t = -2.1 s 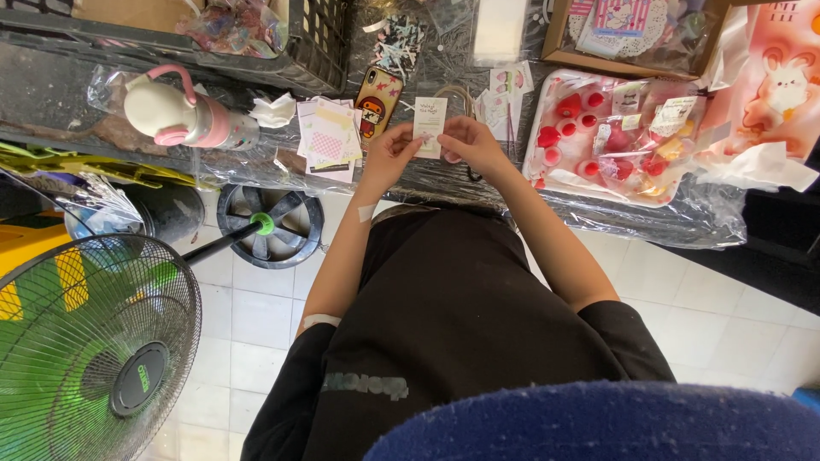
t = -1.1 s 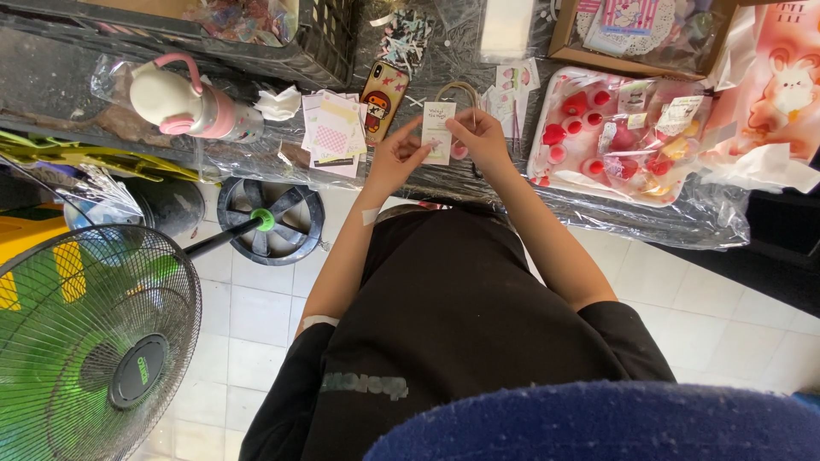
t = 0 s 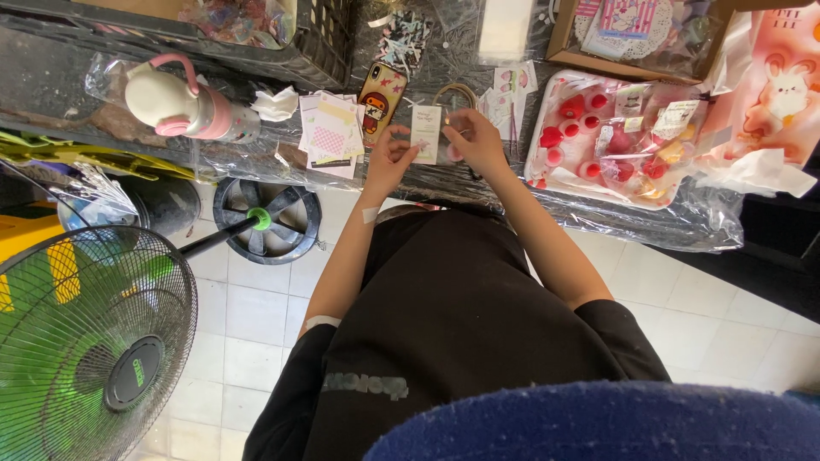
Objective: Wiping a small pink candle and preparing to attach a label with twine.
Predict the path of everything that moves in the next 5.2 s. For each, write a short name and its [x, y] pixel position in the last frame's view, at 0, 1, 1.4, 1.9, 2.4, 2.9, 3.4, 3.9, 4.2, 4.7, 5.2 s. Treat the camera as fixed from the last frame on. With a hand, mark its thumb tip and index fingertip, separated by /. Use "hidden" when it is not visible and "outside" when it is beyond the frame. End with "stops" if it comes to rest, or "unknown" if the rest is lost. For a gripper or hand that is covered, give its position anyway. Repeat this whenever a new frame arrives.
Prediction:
white printed label card: [425, 133] [407, 147] [413, 146] [408, 140] [402, 140] [413, 129] [423, 123] [433, 121] [454, 122] stops
small pink candle: [454, 154] [454, 154] [454, 154] [455, 153] [471, 120] stops
coil of twine: [455, 105] [455, 107] [453, 109] [461, 86] stops
black-handled scissors: [475, 173] [475, 173] [475, 173] [465, 162] [476, 134] [502, 152] stops
left hand: [417, 150]/[407, 132] [405, 157]/[394, 145] [406, 157]/[397, 156] [406, 157]/[391, 142] [407, 158]/[394, 156] [410, 145]/[409, 142] [424, 140]/[419, 136] [439, 144]/[436, 136] [447, 154]/[446, 142] [445, 150]/[446, 143] [440, 147]/[442, 142]
right hand: [446, 129]/[447, 124] [465, 131]/[467, 124] [465, 135]/[465, 127] [450, 170]/[455, 137] [463, 135]/[474, 104] [435, 158]/[437, 143] [455, 144]/[459, 133] [454, 147]/[464, 144] [454, 145]/[470, 145] stops

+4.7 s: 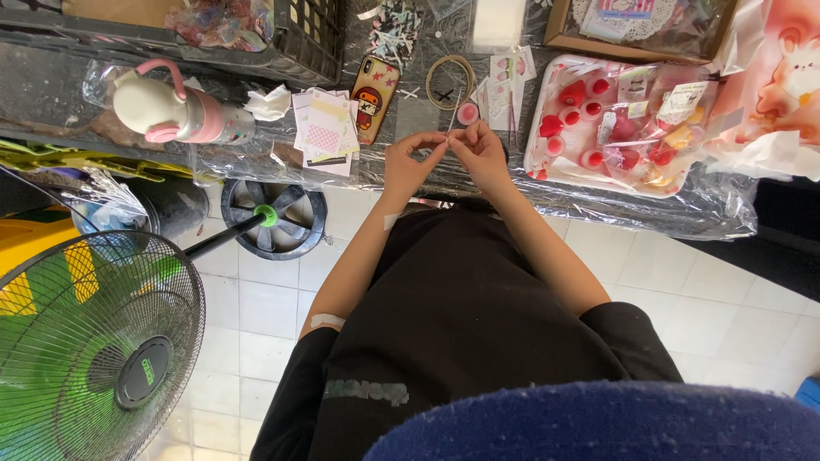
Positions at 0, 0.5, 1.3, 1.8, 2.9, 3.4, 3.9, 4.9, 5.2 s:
white printed label card: [454, 115] [450, 119] [444, 121] [433, 126] [436, 142] [431, 145] stops
left hand: [443, 146]/[444, 138] [438, 143]/[440, 137] [439, 147]/[441, 144] [429, 143]/[430, 140] [426, 149]/[427, 126] [421, 145]/[421, 119] [435, 161]/[435, 148] [429, 158]/[426, 155] [428, 156]/[425, 158]
right hand: [452, 140]/[472, 142] [451, 142]/[471, 142] [451, 147]/[473, 145] [451, 142]/[464, 140] [445, 143]/[449, 140] [443, 148]/[447, 143] [447, 148]/[450, 142] [442, 155]/[446, 142] [442, 147]/[446, 140]

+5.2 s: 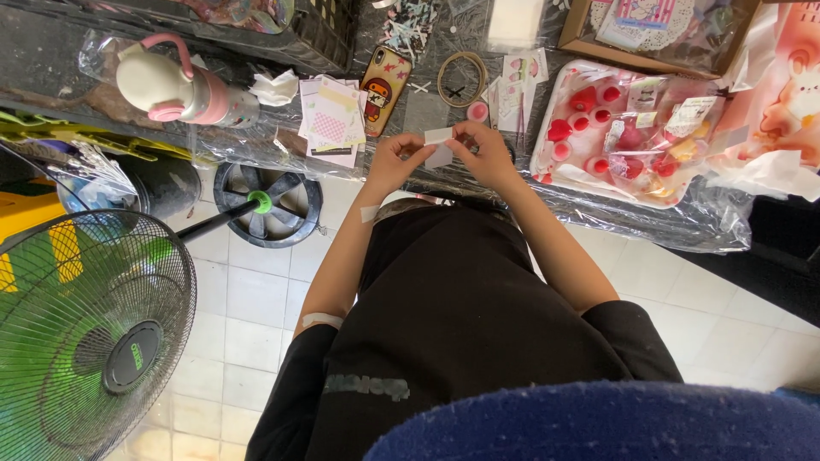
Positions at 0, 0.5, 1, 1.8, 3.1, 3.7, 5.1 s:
white printed label card: [438, 145] [440, 147] [445, 116] [421, 127] [424, 130] [425, 128] [424, 116]
left hand: [433, 150]/[429, 152] [429, 160]/[436, 149] [406, 151]/[404, 134] [399, 159]/[397, 151] [402, 162]/[404, 155] [403, 161]/[404, 154] [414, 142]/[415, 141]
right hand: [448, 142]/[452, 135] [464, 131]/[449, 148] [448, 121]/[444, 121] [423, 135]/[420, 118] [426, 137]/[428, 118] [428, 135]/[430, 116] [425, 121]/[427, 105]

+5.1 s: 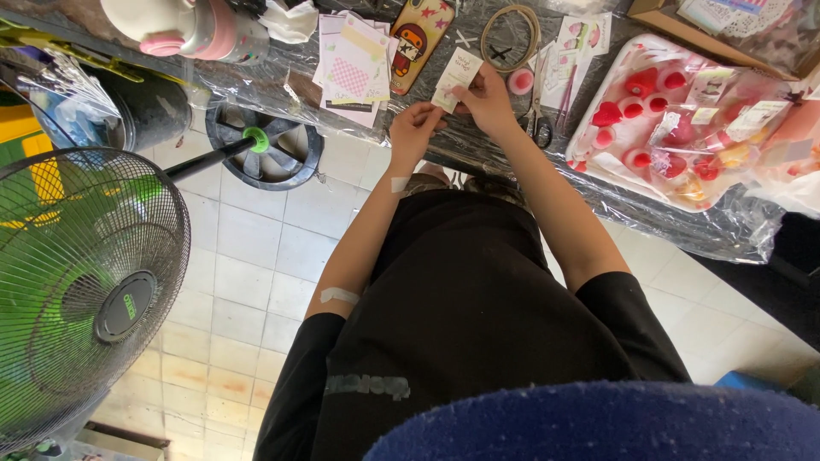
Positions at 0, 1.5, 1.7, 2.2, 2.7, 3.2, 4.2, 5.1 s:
white printed label card: [455, 81] [452, 83] [452, 82] [450, 84] [447, 87] [469, 83] [553, 101] [569, 102]
small clear plastic sleeve: hidden hidden hidden hidden hidden [454, 105] [519, 136] [533, 136]
left hand: [439, 109]/[440, 108] [439, 109]/[437, 108] [439, 108]/[437, 107] [440, 109]/[437, 106] [437, 106]/[436, 106] [443, 95]/[448, 72] [497, 96]/[527, 88] [516, 114]/[541, 84]
right hand: [456, 86]/[460, 67] [452, 90]/[457, 68] [451, 91]/[457, 69] [449, 88]/[458, 73] [447, 93]/[453, 74] [465, 96]/[477, 81] [552, 111]/[571, 97] [561, 109]/[583, 93]

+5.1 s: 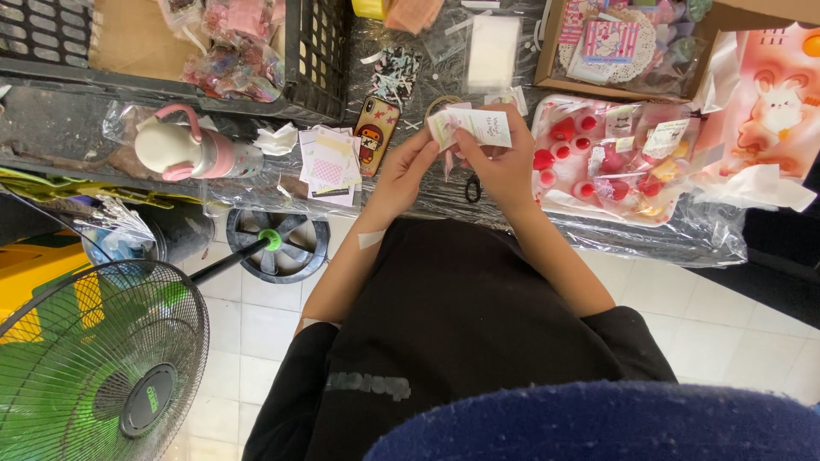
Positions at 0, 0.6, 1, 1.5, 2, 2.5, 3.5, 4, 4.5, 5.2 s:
white printed label card: [469, 127] [458, 138] [463, 131] [477, 128] [484, 125] [486, 129] [487, 127] [478, 130] [477, 132] [473, 141]
small clear plastic sleeve: [451, 159] [444, 153] [453, 148] [475, 114] [478, 111] [480, 111] [467, 104] [458, 102] [457, 104] [454, 108]
left hand: [434, 146]/[449, 120] [427, 138]/[443, 119] [436, 147]/[444, 128] [448, 150]/[444, 144] [448, 150]/[440, 146] [442, 147]/[439, 145] [434, 134]/[432, 132] [425, 125]/[421, 127] [422, 123]/[417, 124] [416, 124]/[412, 126]
right hand: [461, 132]/[474, 117] [451, 144]/[466, 133] [456, 136]/[468, 122] [467, 126]/[480, 118] [474, 125]/[474, 119] [477, 126]/[478, 117] [476, 126]/[471, 121] [471, 128]/[468, 123] [471, 133]/[466, 129] [471, 141]/[466, 143]

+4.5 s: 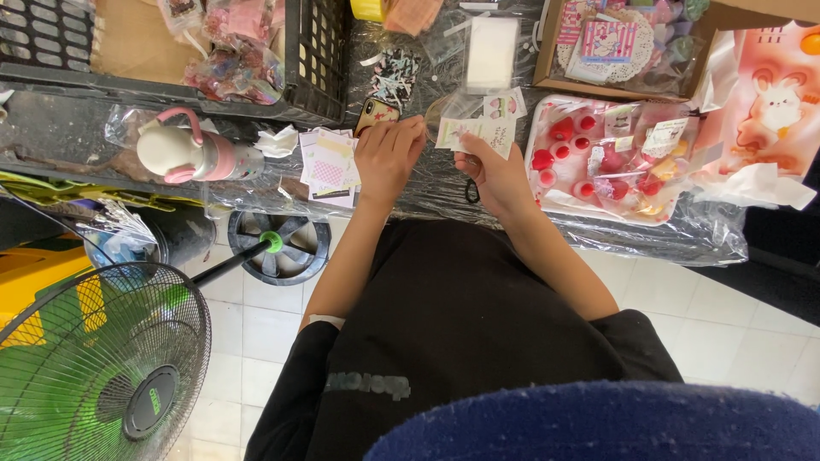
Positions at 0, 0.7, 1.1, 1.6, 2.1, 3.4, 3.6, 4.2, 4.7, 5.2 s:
white printed label card: [475, 136] [471, 144] [472, 146] [506, 125] [480, 127] [474, 111] [472, 114] stops
small clear plastic sleeve: [455, 108] [452, 112] [446, 113] [385, 116] [428, 136] [449, 145] [447, 149] stops
left hand: [421, 128]/[416, 128] [415, 128]/[411, 130] [412, 121]/[407, 125] [397, 126]/[387, 104] [435, 147]/[432, 117] [433, 144]/[444, 113] [422, 140]/[445, 122] stops
right hand: [470, 137]/[465, 133] [470, 144]/[465, 147] [472, 148]/[466, 151] [504, 126]/[496, 112] [469, 130]/[467, 123] [465, 126]/[462, 111] [466, 128]/[462, 113] [460, 130]/[458, 114] stops

